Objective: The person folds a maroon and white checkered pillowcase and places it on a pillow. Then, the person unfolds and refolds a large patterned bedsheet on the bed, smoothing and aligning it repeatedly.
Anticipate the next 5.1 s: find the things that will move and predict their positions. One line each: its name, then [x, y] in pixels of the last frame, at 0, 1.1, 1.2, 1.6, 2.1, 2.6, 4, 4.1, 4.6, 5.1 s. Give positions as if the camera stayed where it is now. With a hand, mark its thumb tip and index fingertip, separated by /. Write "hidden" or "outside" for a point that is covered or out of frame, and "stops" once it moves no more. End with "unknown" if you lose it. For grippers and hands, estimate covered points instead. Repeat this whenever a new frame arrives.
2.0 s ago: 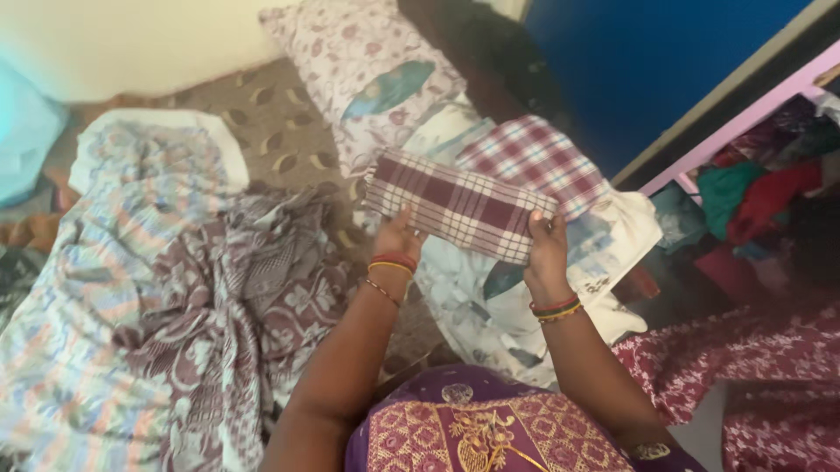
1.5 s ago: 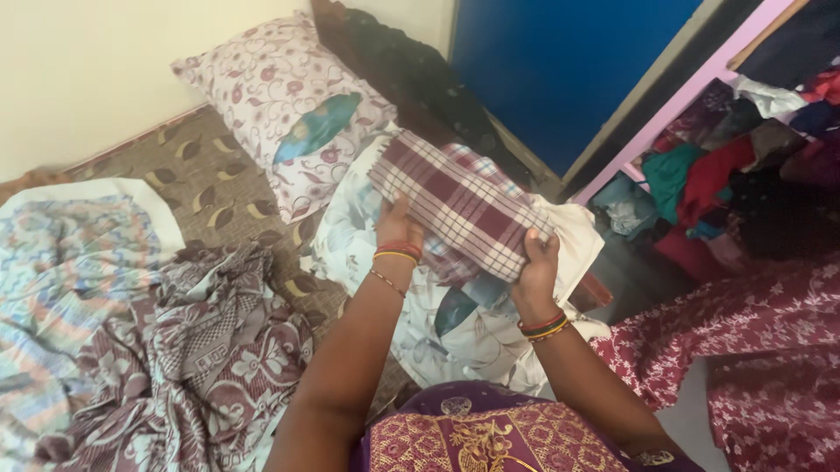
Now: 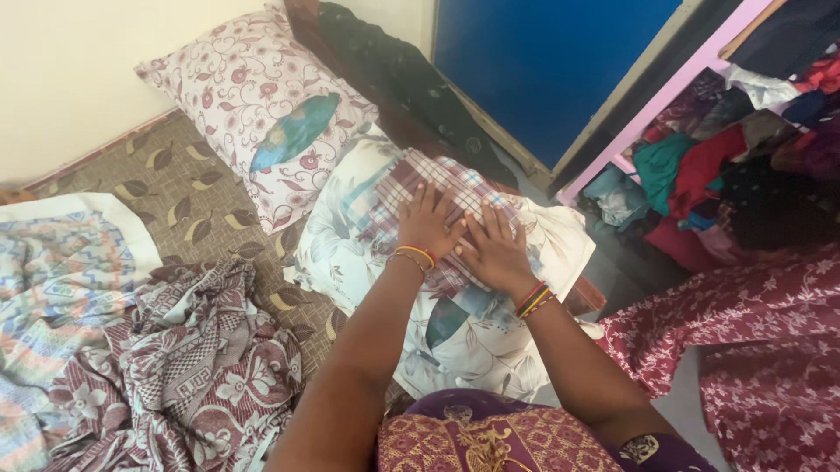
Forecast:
maroon and white checkered pillowcase: [454, 203] [451, 219] [448, 218] [443, 219] [446, 225] [447, 221] [433, 212] [431, 216] [437, 211] [452, 195]
left hand: [463, 225]/[451, 189] [429, 189]/[406, 171] [424, 186]/[405, 169] [410, 147]/[395, 148] [400, 136]/[392, 153] [395, 171]/[374, 190] [450, 263]/[427, 256] [452, 266]/[430, 258] [474, 289]/[469, 291] [450, 281]/[450, 277]
right hand: [458, 252]/[469, 213] [488, 248]/[503, 212] [488, 248]/[503, 212] [488, 247]/[504, 215] [495, 248]/[509, 217] [497, 244]/[509, 231] [499, 240]/[493, 242] [497, 246]/[490, 247] [481, 254]/[480, 249] [446, 265]/[455, 232]

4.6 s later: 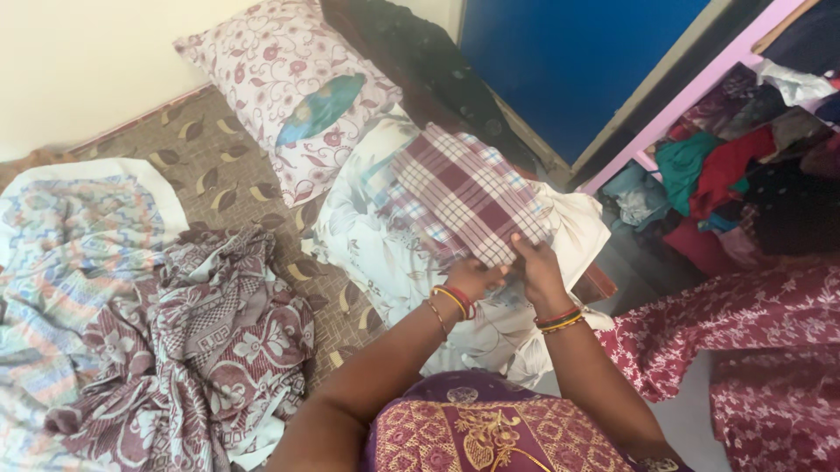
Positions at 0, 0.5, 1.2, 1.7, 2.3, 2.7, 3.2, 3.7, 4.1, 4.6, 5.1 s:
maroon and white checkered pillowcase: [470, 195] [487, 180] [498, 169] stops
maroon and white floral patterned bedsheet: [197, 351] [197, 351] [197, 351] [197, 351] [197, 351] [205, 380] [216, 364] [214, 356] [214, 361] [194, 371] [219, 365]
left hand: [505, 271]/[500, 273] [482, 261]/[482, 258] [378, 282]/[373, 268] [294, 359]/[290, 345] [274, 437]/[267, 425] [271, 466]/[264, 457] [247, 445]/[244, 435] [230, 403]/[205, 397] [211, 434]/[171, 435] [234, 425]/[226, 417] [221, 452]/[215, 445]
right hand: [516, 236]/[515, 232] [480, 244]/[492, 211] [376, 309]/[365, 275] [292, 386]/[269, 362] [284, 435]/[253, 425] [281, 419]/[263, 419] [269, 410]/[257, 414] [233, 364]/[227, 365] [254, 368]/[250, 365] [190, 429]/[146, 437] [220, 309]/[216, 312]

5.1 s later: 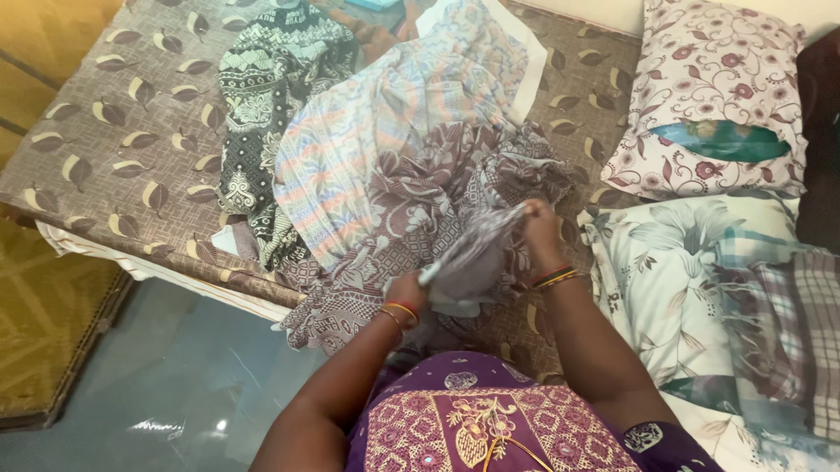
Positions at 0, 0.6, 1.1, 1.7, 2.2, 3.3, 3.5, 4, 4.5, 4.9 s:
maroon and white floral patterned bedsheet: [446, 226] [447, 227] [447, 228] [440, 226] [440, 229] [439, 227] [437, 223] [443, 226] [464, 230] [454, 228]
left hand: [428, 285]/[424, 275] [463, 227]/[460, 222] [475, 235]/[461, 226] [504, 239]/[497, 238] [486, 218]/[476, 218] [503, 256]/[507, 250] [484, 252]/[490, 247] [465, 243]/[464, 241] [385, 183]/[389, 172] [505, 241]/[499, 216]
right hand: [527, 205]/[521, 203] [477, 245]/[483, 218] [536, 233]/[537, 227] [521, 248]/[535, 250] [568, 231]/[569, 226] [506, 259]/[507, 245] [510, 245]/[515, 249] [572, 224]/[598, 212] [648, 253]/[665, 237] [498, 246]/[494, 226]

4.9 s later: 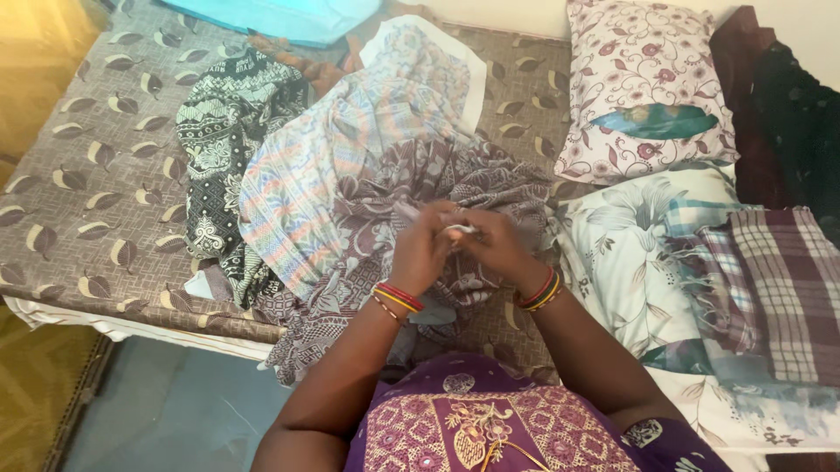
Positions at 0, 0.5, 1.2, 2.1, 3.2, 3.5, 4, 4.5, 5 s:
maroon and white floral patterned bedsheet: [417, 233] [413, 236] [434, 234] [411, 234] [466, 232] [426, 230] [431, 232] [479, 212] [420, 233]
left hand: [455, 229]/[447, 207] [450, 242]/[445, 237] [401, 245]/[405, 233] [505, 217]/[501, 214] [455, 185]/[447, 182] [518, 220]/[517, 216] [457, 266]/[459, 250] [416, 167]/[416, 163] [502, 253]/[498, 243]
right hand: [450, 235]/[445, 218] [487, 203]/[486, 198] [735, 176]/[722, 180] [509, 221]/[514, 217] [644, 178]/[668, 165] [511, 230]/[513, 213] [593, 180]/[596, 183] [726, 141]/[723, 159] [501, 260]/[503, 244]

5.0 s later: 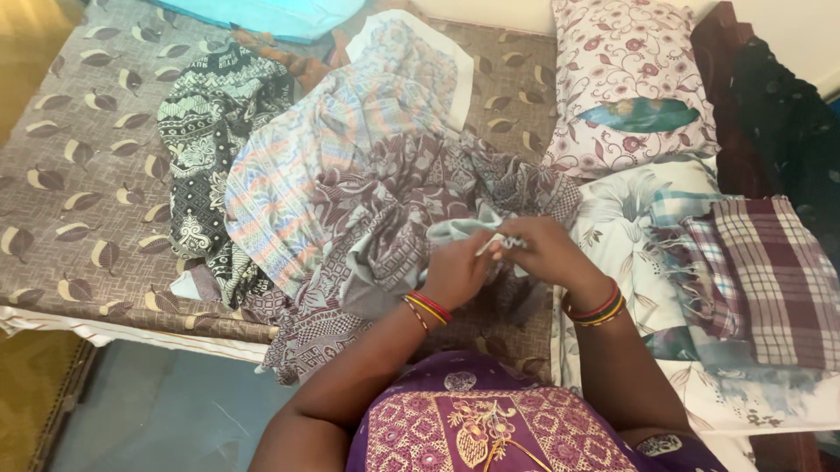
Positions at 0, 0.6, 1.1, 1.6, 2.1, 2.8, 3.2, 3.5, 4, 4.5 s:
maroon and white floral patterned bedsheet: [413, 229] [427, 227] [446, 220] [415, 235] [418, 231] [415, 227] [428, 217] [436, 218] [439, 237] [436, 224]
left hand: [496, 247]/[491, 237] [410, 250]/[408, 232] [353, 223]/[354, 201] [421, 211]/[413, 197] [427, 233]/[431, 214] [323, 194]/[324, 189] [339, 216]/[336, 200] [294, 130]/[237, 102] [438, 163]/[431, 141] [411, 175]/[409, 160]
right hand: [494, 254]/[497, 238] [555, 209]/[555, 214] [698, 162]/[694, 172] [486, 209]/[497, 196] [481, 199]/[481, 197] [543, 147]/[539, 146] [580, 130]/[576, 127] [659, 110]/[646, 120] [500, 168]/[512, 148] [493, 133]/[499, 120]

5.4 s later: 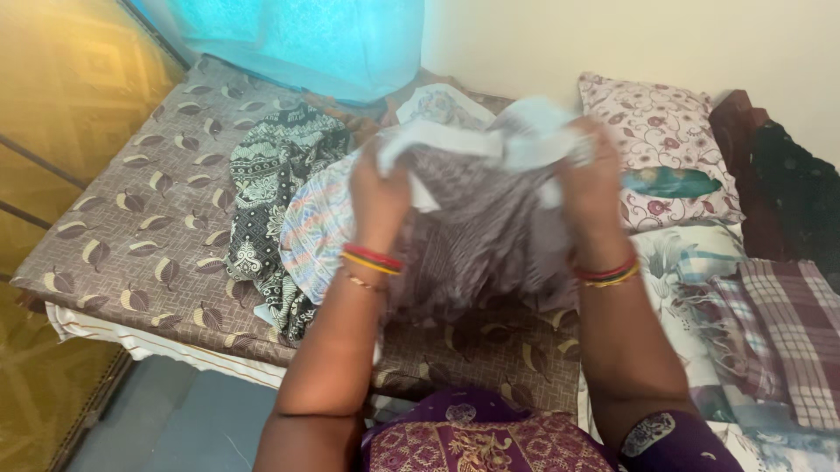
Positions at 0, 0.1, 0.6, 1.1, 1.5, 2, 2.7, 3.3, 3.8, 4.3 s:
maroon and white floral patterned bedsheet: [479, 229] [471, 258] [469, 267] [492, 230] [561, 151] [573, 227] [555, 114] [525, 256] [605, 281] [605, 177]
left hand: [411, 152]/[397, 140] [439, 179]/[431, 148] [504, 225]/[468, 167] [502, 291]/[482, 243] [527, 208]/[518, 136] [571, 311]/[560, 234] [434, 146]/[420, 117] [456, 314]/[439, 276] [464, 203]/[483, 221] [399, 44]/[399, 38]
right hand: [555, 146]/[562, 134] [491, 201]/[499, 173] [507, 198]/[507, 182] [594, 193]/[593, 173] [744, 147]/[736, 105] [736, 186]/[701, 135] outside/[810, 126] [750, 197]/[724, 155] outside outside

